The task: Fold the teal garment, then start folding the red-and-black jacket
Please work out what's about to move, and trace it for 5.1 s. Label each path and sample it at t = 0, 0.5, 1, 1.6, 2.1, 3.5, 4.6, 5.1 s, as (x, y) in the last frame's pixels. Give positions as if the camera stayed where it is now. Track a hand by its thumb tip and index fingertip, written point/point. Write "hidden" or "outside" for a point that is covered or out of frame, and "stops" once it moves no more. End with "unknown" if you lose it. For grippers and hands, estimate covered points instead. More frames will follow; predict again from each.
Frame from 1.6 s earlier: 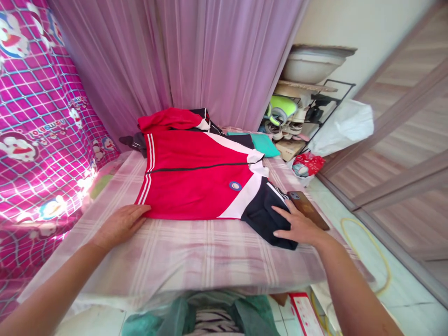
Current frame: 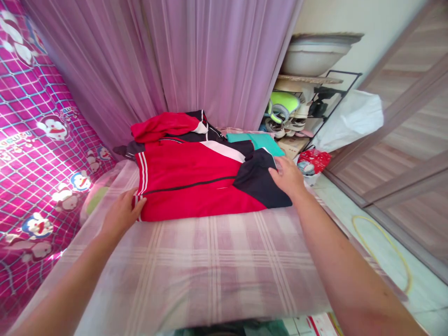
red-and-black zip jacket with white collar: (203, 182) (205, 184) (206, 191) (205, 192) (203, 191) (208, 193) (207, 197) (206, 196)
left hand: (145, 198)/(139, 190) (134, 203)/(131, 203) (179, 212)/(180, 200) (161, 222)/(161, 207) (161, 222)/(161, 207) (129, 219)/(127, 215) (117, 232)/(115, 235) (120, 231)/(114, 223)
right hand: (270, 168)/(272, 158) (279, 193)/(284, 193) (238, 203)/(234, 189) (262, 216)/(255, 205) (254, 214)/(248, 204) (287, 205)/(290, 199) (302, 207)/(304, 200) (293, 206)/(295, 201)

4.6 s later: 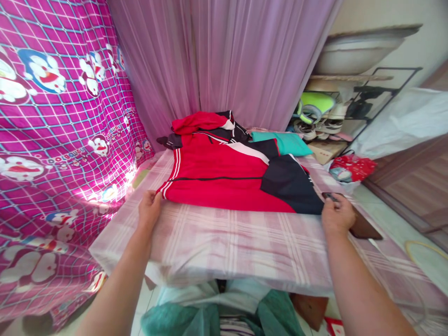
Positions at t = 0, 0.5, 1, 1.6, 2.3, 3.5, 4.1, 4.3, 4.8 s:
left hand: (160, 193)/(158, 196) (161, 195)/(157, 189) (163, 190)/(160, 186) (210, 195)/(211, 186) (218, 177)/(216, 176) (202, 148)/(200, 149) (237, 168)/(239, 163) (245, 166)/(245, 162) (247, 152)/(246, 148)
right hand: (327, 199)/(331, 195) (317, 198)/(320, 196) (321, 205)/(319, 196) (263, 186)/(257, 184) (256, 182)/(250, 183) stops

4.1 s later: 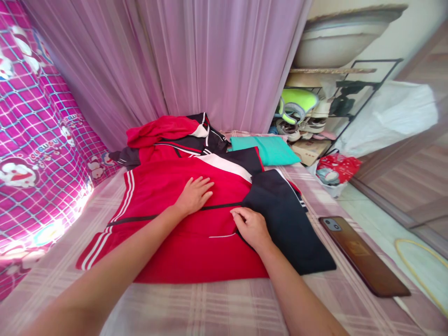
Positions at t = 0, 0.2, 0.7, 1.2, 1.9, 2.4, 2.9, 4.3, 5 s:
red-and-black zip jacket with white collar: (206, 207) (206, 207) (206, 207) (204, 208) (206, 208) (203, 207) (199, 207) (196, 209) (192, 212)
left hand: (210, 191)/(213, 183) (222, 186)/(222, 179) (223, 167)/(222, 160) (227, 163)/(224, 162) (216, 207)/(220, 195) (178, 201)/(178, 192) (175, 200)/(178, 192) (152, 249)/(158, 236) (144, 243)/(135, 248)
right hand: (234, 212)/(228, 214) (234, 212)/(228, 214) (234, 212)/(227, 216) (234, 212)/(227, 215) (234, 212)/(228, 215) (235, 213)/(229, 213) (212, 214)/(206, 213) (200, 245)/(199, 243) (202, 237)/(204, 243)

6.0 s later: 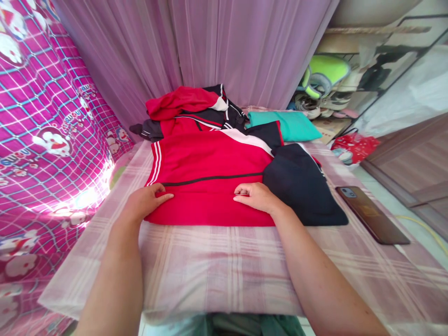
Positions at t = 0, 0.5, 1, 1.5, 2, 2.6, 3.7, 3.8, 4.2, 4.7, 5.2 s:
left hand: (172, 194)/(163, 194) (172, 193)/(167, 193) (207, 204)/(207, 190) (205, 204)/(205, 189) (204, 205)/(204, 190) (204, 204)/(204, 190) (204, 204)/(204, 190) (204, 204)/(204, 190) (201, 200)/(201, 190) (197, 198)/(195, 194) (190, 199)/(187, 199)
right hand: (235, 197)/(236, 195) (216, 218)/(210, 201) (217, 217)/(214, 197) (272, 187)/(266, 179) (288, 146)/(298, 143) (281, 170)/(279, 169) (275, 164)/(268, 162) (266, 177)/(260, 175) (296, 177)/(288, 173) (317, 177)/(314, 176) (311, 178)/(308, 176)

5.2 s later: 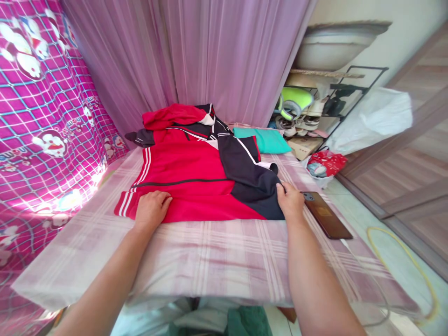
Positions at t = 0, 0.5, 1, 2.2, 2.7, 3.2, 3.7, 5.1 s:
left hand: (171, 197)/(171, 199) (159, 200)/(157, 199) (204, 182)/(204, 176) (215, 162)/(211, 161) (208, 164)/(204, 164) (206, 198)/(198, 202) (203, 201)/(197, 203) (169, 200)/(172, 193)
right hand: (279, 184)/(278, 183) (279, 185)/(281, 183) (283, 185)/(282, 184) (285, 191)/(282, 198) (278, 193)/(278, 192) (280, 194)/(278, 193) (274, 184)/(270, 182) (249, 192)/(246, 192)

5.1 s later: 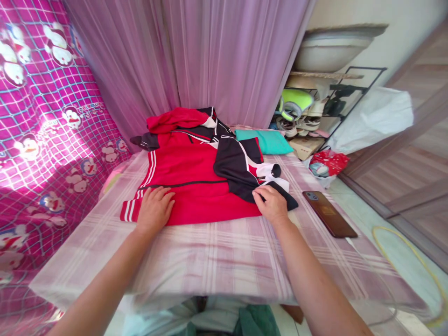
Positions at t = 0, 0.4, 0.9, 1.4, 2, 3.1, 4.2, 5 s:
red-and-black zip jacket with white collar: (206, 182) (208, 182) (204, 182) (202, 179) (207, 179) (207, 182) (203, 180) (197, 180)
left hand: (176, 200)/(178, 194) (191, 217)/(195, 202) (178, 212)/(179, 200) (210, 170)/(213, 168) (239, 153)/(238, 157) (149, 195)/(155, 191) (187, 191)/(188, 183) (188, 190)/(185, 178)
right hand: (254, 192)/(250, 192) (246, 201)/(244, 192) (251, 197)/(249, 193) (280, 193)/(280, 187) (281, 196)/(279, 193) (287, 198)/(285, 197) (224, 176)/(227, 175) (211, 195)/(210, 184)

